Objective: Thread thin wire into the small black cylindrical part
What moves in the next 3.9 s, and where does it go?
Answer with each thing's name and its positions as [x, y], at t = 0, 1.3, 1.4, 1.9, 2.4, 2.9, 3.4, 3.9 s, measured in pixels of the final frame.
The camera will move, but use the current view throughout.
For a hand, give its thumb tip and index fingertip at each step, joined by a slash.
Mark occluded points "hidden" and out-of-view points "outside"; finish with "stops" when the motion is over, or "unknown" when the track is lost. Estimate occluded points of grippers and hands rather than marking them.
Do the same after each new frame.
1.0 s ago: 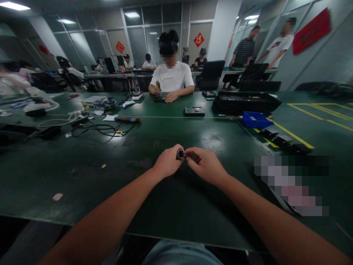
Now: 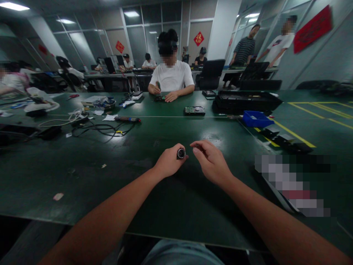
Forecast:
right hand: [196, 149]/[190, 147] [198, 150]/[195, 148] [198, 152]/[194, 150] [203, 141]/[198, 143] [204, 142]/[200, 143] [194, 151]/[199, 153] [199, 147]/[197, 143] [210, 137]/[206, 140]

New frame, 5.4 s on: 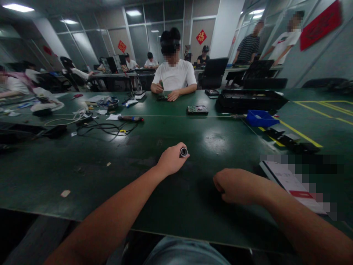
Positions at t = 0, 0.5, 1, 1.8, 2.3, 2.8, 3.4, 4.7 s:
small black cylindrical part with silver rim: [183, 152] [185, 153] [187, 156] [188, 158] [185, 153] [182, 150] [182, 151] [183, 152]
left hand: [189, 155]/[186, 153] [189, 157]/[189, 154] [190, 160]/[192, 156] [190, 162]/[192, 158] [191, 157]/[189, 153] [189, 153]/[186, 150] [190, 154]/[187, 151] [191, 155]/[188, 154]
right hand: [230, 192]/[223, 195] [193, 157]/[191, 155] [191, 155]/[191, 150] [192, 157]/[192, 152] [199, 147]/[194, 145] [210, 142]/[207, 138] [202, 146]/[201, 145] [213, 136]/[209, 140]

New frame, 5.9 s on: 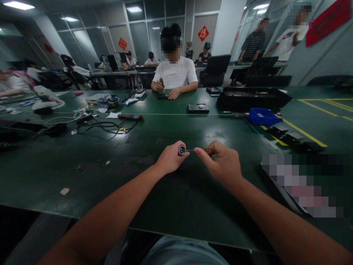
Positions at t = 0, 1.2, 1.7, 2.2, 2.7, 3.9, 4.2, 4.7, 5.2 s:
thin red-handled screwdriver: [197, 150] [202, 144] [197, 150] [196, 151] [198, 150] [200, 147] [201, 146] [198, 149] [199, 149]
right hand: [197, 150]/[207, 156] [210, 138]/[206, 140] [196, 149]/[207, 157] [200, 150]/[195, 150] [202, 147]/[199, 144] [209, 142]/[203, 143] [209, 142]/[204, 142] [202, 146]/[200, 146] [204, 144]/[200, 143]

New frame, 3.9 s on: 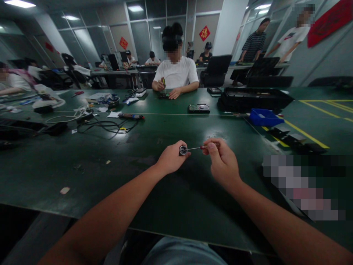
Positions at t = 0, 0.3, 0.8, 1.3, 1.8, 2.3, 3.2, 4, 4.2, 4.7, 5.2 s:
right hand: [210, 143]/[205, 144] [210, 142]/[205, 143] [203, 147]/[201, 147] [206, 145]/[201, 143] [210, 139]/[204, 143] [211, 140]/[206, 142] [202, 148]/[199, 148] [204, 144]/[202, 145] [212, 137]/[207, 143] [207, 142]/[204, 143] [199, 147]/[201, 148]

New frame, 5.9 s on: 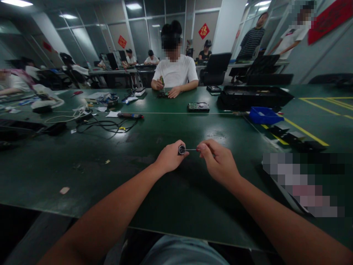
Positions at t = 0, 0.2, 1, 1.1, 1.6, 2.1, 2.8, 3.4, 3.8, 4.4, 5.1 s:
thin red-handled screwdriver: [197, 149] [197, 146] [200, 144] [200, 145] [199, 148] [197, 148] [202, 144] stops
left hand: [188, 153]/[185, 151] [188, 152]/[185, 150] [189, 153]/[185, 150] [190, 153]/[185, 151] [189, 152]/[183, 152] [190, 153]/[182, 152] [186, 151]/[183, 150] [186, 151]/[184, 148] [185, 150]/[184, 144] stops
right hand: [200, 146]/[197, 147] [202, 143]/[201, 141] [205, 140]/[203, 141] [204, 142]/[202, 143] [203, 145]/[200, 146] [200, 145]/[199, 148] [210, 135]/[205, 140] [207, 139]/[204, 140] [203, 142]/[202, 142] [204, 140]/[204, 144] [208, 138]/[205, 139]

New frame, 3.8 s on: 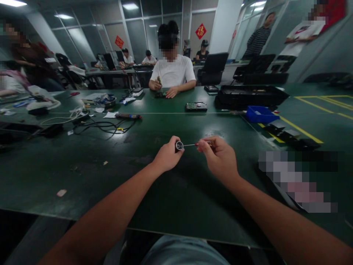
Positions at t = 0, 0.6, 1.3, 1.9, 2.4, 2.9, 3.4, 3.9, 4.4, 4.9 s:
thin red-handled screwdriver: [197, 144] [198, 144] [199, 142] [201, 143] [200, 145] [211, 142] [208, 142] [209, 142] [202, 150] [196, 156]
small round black insert: hidden hidden hidden hidden [182, 150] [183, 151] [185, 156] [187, 161] hidden hidden
right hand: [200, 141]/[200, 142] [201, 139]/[202, 144] [205, 137]/[202, 138] [207, 137]/[203, 139] [203, 140]/[201, 142] [204, 139]/[206, 145] [200, 141]/[198, 142] [201, 141]/[200, 144] [186, 167]/[187, 164] [193, 158]/[186, 155]

